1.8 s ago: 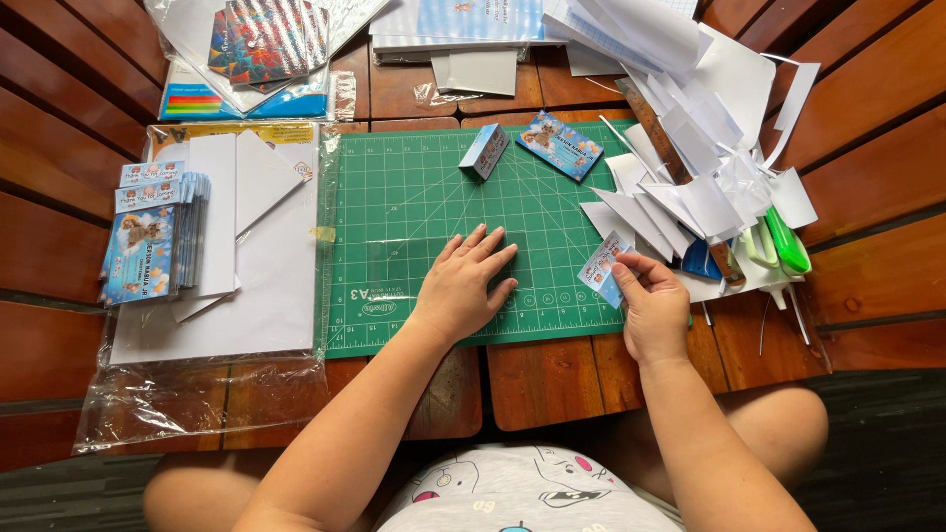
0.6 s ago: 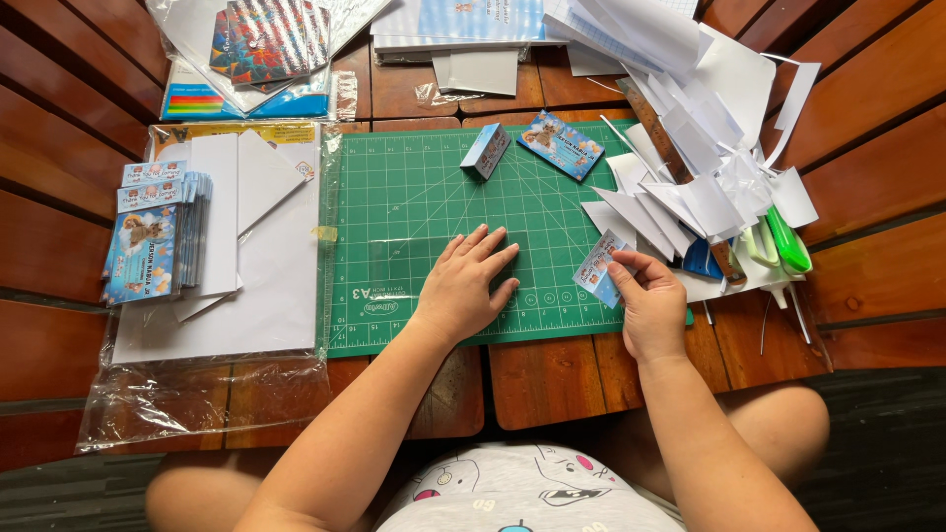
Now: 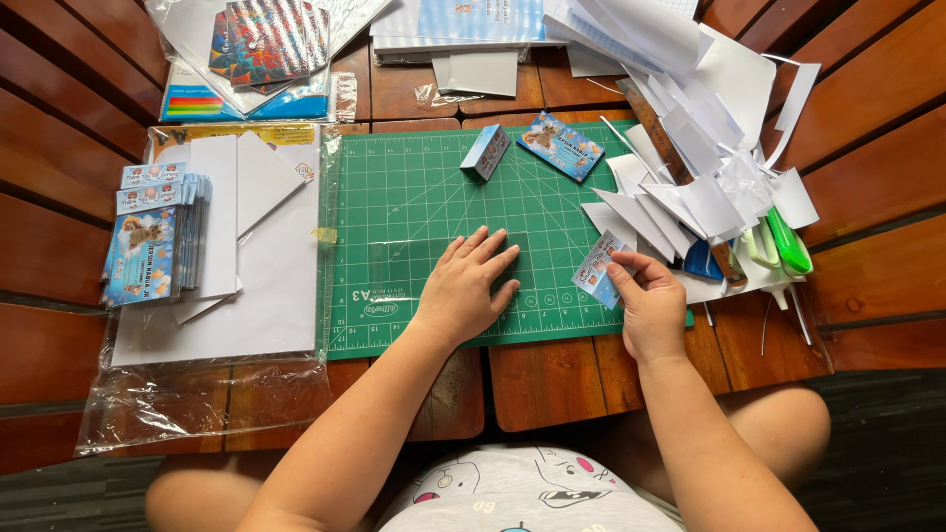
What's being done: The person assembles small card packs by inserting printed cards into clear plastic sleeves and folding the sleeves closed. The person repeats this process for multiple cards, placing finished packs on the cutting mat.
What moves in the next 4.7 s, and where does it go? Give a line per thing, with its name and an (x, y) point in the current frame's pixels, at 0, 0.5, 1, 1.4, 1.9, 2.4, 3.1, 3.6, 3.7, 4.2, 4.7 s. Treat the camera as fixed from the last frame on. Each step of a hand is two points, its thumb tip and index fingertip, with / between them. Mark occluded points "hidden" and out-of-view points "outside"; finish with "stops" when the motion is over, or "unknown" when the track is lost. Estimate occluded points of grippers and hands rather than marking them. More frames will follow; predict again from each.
small blue printed card: (600, 269) (558, 258) (533, 258) (532, 259) (532, 259) (533, 260) (541, 251) (532, 260) stops
left hand: (515, 286)/(520, 250) (502, 274)/(504, 249) (502, 273)/(504, 249) (503, 274)/(504, 249) (502, 273)/(503, 249) (508, 281)/(504, 251) (510, 290)/(504, 243) stops
right hand: (608, 265)/(615, 254) (552, 259)/(556, 235) (529, 258)/(526, 234) (528, 260)/(523, 237) (526, 261)/(522, 239) (530, 259)/(523, 237) (535, 253)/(534, 228) (527, 260)/(523, 236) stops

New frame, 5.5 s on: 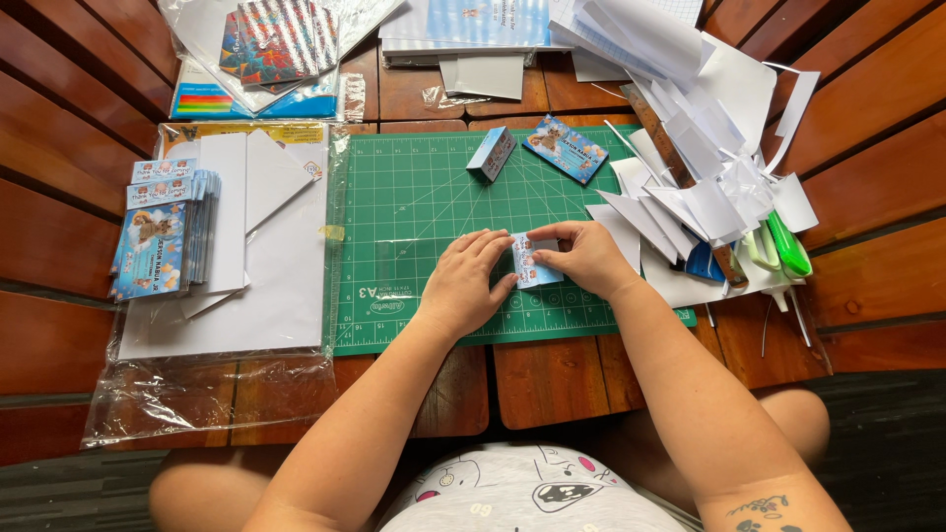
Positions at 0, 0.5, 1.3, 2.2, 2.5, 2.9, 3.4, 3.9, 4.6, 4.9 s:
small blue printed card: (537, 259) (536, 259) (535, 258) (513, 261) (515, 260) (516, 262) (518, 263) (502, 264) stops
clear plastic sleeve: (451, 267) (451, 267) (451, 266) (429, 281) (432, 282) (434, 278) (433, 282) stops
left hand: (515, 277)/(511, 239) (516, 279)/(516, 244) (528, 301)/(511, 232) (507, 286)/(503, 257) (510, 287)/(502, 244) (511, 292)/(500, 242) (513, 293)/(503, 241) (505, 292)/(489, 226) (488, 276)/(482, 255) (487, 277)/(486, 255)
right hand: (533, 260)/(529, 238) (533, 260)/(528, 240) (569, 259)/(533, 237) (526, 258)/(530, 227) (518, 266)/(525, 266) (697, 187)/(706, 196) (585, 243)/(578, 227) (512, 271)/(505, 262) (506, 276)/(501, 270) (505, 277)/(500, 269)

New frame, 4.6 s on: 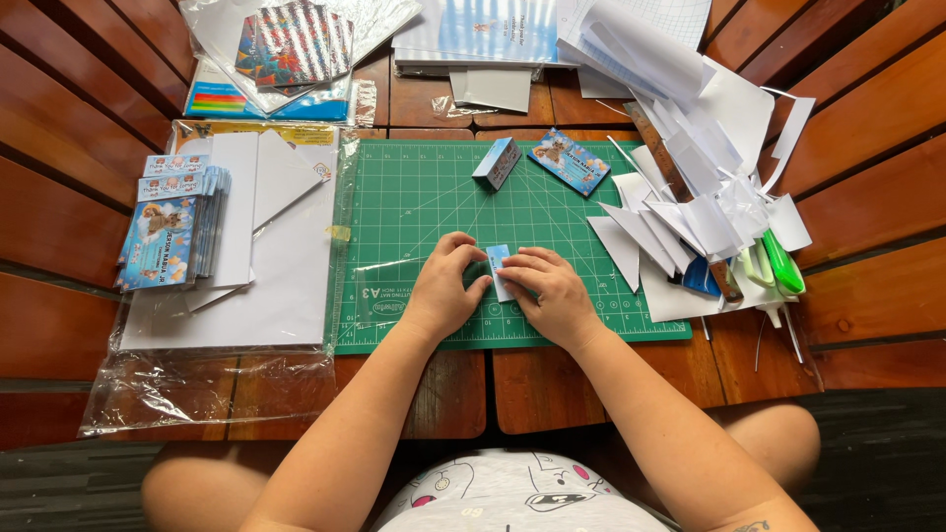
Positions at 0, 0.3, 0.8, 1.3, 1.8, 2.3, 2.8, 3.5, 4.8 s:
left hand: (488, 282)/(483, 261) (487, 282)/(487, 261) (494, 285)/(491, 261) (495, 288)/(494, 264) (503, 290)/(497, 256) (505, 298)/(496, 251) (507, 301)/(494, 248) (503, 301)/(484, 243) (486, 289)/(475, 253)
right hand: (506, 282)/(501, 276) (505, 283)/(500, 275) (504, 283)/(499, 276) (514, 265)/(505, 246) (529, 319)/(517, 304) (514, 274)/(502, 252) (532, 319)/(514, 299) (518, 312)/(503, 290) (489, 290)/(510, 255)

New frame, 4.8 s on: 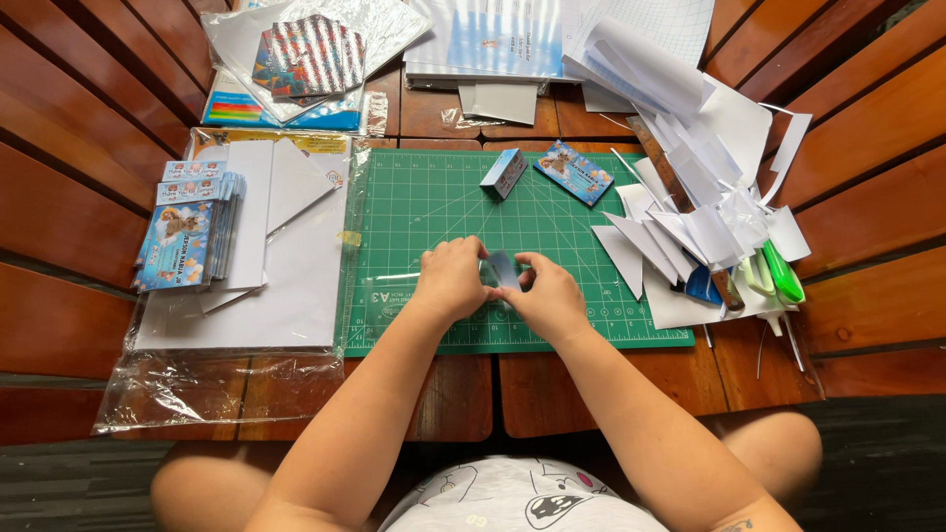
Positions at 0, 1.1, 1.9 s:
small blue printed card: (504, 270) (508, 309) (469, 346)
clear plastic sleeve: (438, 296) (442, 318) (485, 281)
left hand: (494, 295)/(482, 260) (513, 285)/(515, 281) (493, 280)/(490, 246)
right hand: (497, 295)/(516, 262) (494, 300)/(501, 306) (484, 363)/(486, 376)

